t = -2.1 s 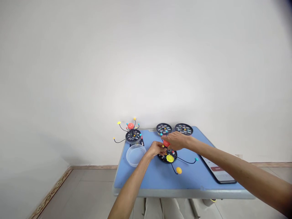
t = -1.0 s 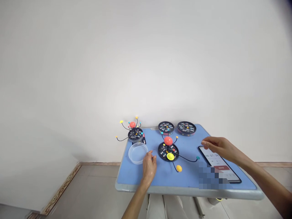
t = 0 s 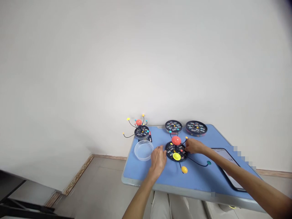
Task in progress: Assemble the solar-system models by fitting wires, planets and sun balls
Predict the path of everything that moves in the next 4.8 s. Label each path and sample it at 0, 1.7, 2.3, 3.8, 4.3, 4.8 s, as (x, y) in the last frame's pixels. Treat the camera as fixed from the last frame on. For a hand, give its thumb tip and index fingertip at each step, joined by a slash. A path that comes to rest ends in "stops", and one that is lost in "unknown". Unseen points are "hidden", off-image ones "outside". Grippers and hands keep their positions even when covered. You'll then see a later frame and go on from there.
assembled solar-system model: (177, 151) (182, 153) (163, 154) (160, 153) stops
right hand: (183, 150)/(184, 148) (189, 151)/(192, 151) (176, 151)/(179, 155) (169, 152)/(171, 150) stops

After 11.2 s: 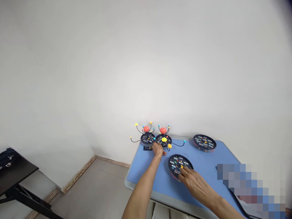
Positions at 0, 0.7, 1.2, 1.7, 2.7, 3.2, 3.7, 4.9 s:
black printed round lid: (180, 165) (178, 166) (175, 169) (172, 172) (171, 172) (172, 170) (171, 173) (172, 173)
clear dish of model parts: (177, 176) (175, 177) (171, 179) (169, 182) (168, 184) (168, 181) (166, 183) (167, 184)
left hand: (162, 142)/(160, 143) (163, 154)/(163, 154) (174, 191)/(163, 160) (174, 190)/(162, 160) (173, 193)/(161, 160) (173, 195)/(160, 160) (170, 200)/(162, 162) (162, 148)/(163, 146)
right hand: (185, 176)/(182, 183) (183, 176)/(181, 163) (176, 181)/(173, 160) (169, 186)/(170, 165) (169, 184)/(170, 168) (171, 181)/(168, 163) (171, 186)/(168, 165) (171, 192)/(168, 165)

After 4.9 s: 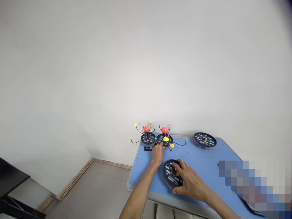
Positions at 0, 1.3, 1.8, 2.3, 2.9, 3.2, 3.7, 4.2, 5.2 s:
black printed round lid: (175, 173) (175, 173) (175, 173) (175, 174) (173, 173) (176, 174) (186, 171) (189, 171) (157, 181)
clear dish of model parts: (171, 184) (170, 184) (170, 185) (170, 185) (168, 185) (171, 183) (180, 183) (192, 178) (192, 178)
left hand: (164, 148)/(164, 146) (171, 147)/(168, 145) (173, 147)/(170, 144) (173, 146)/(170, 145) (169, 186)/(156, 162) (174, 188)/(160, 161) (186, 194)/(170, 162) (179, 176)/(186, 165) (151, 193)/(150, 177)
right hand: (176, 193)/(171, 165) (176, 193)/(171, 166) (177, 193)/(173, 166) (176, 193)/(172, 166) (174, 189)/(170, 166) (178, 190)/(172, 166) (186, 181)/(181, 161) (189, 185)/(184, 159) (160, 207)/(160, 168)

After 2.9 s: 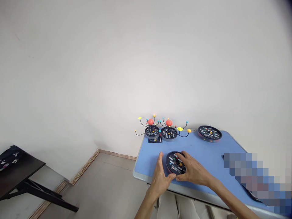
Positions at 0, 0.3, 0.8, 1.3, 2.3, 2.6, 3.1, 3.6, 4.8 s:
black printed round lid: (177, 163) (180, 164) (190, 161) (192, 161) (162, 170) (155, 168) (158, 167) (158, 166) (156, 164)
clear dish of model parts: (172, 173) (175, 171) (184, 171) (196, 168) (196, 168) (196, 168) (196, 168) (196, 168) (186, 166)
left hand: (173, 174)/(160, 152) (178, 176)/(164, 152) (189, 182)/(174, 153) (183, 166)/(190, 156) (156, 180)/(154, 166) (153, 178)/(149, 165) (155, 177)/(152, 164) (156, 176)/(152, 163) (154, 175)/(149, 163)
right hand: (177, 177)/(174, 157) (181, 178)/(176, 157) (189, 171)/(185, 153) (192, 173)/(188, 151) (165, 191)/(164, 158) (186, 187)/(181, 174) (214, 185)/(208, 180) (208, 165)/(204, 165) (199, 165)/(195, 163)

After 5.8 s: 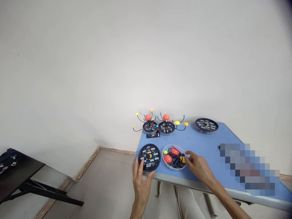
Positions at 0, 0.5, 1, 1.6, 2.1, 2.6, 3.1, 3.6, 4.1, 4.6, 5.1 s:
black printed round lid: (150, 158) (189, 172) (205, 166) (190, 158) stops
clear dish of model parts: (175, 157) (166, 155) (166, 155) (161, 156) (160, 156) (159, 157) (158, 156) (159, 156) (157, 155) (160, 157) (160, 156)
left hand: (149, 170)/(143, 159) (188, 189)/(178, 168) (179, 167)/(165, 151) (164, 163)/(151, 149) (165, 168)/(149, 148) (164, 167)/(150, 149) (164, 168)/(150, 150) stops
right hand: (186, 156)/(182, 154) (201, 161)/(196, 168) (215, 159)/(215, 167) (199, 153)/(199, 154) (192, 152)/(191, 153) (165, 150)/(166, 156) (167, 154)/(164, 157) (163, 153)/(162, 158) (157, 156)/(156, 161) (159, 148)/(161, 152) (158, 143)/(160, 147)

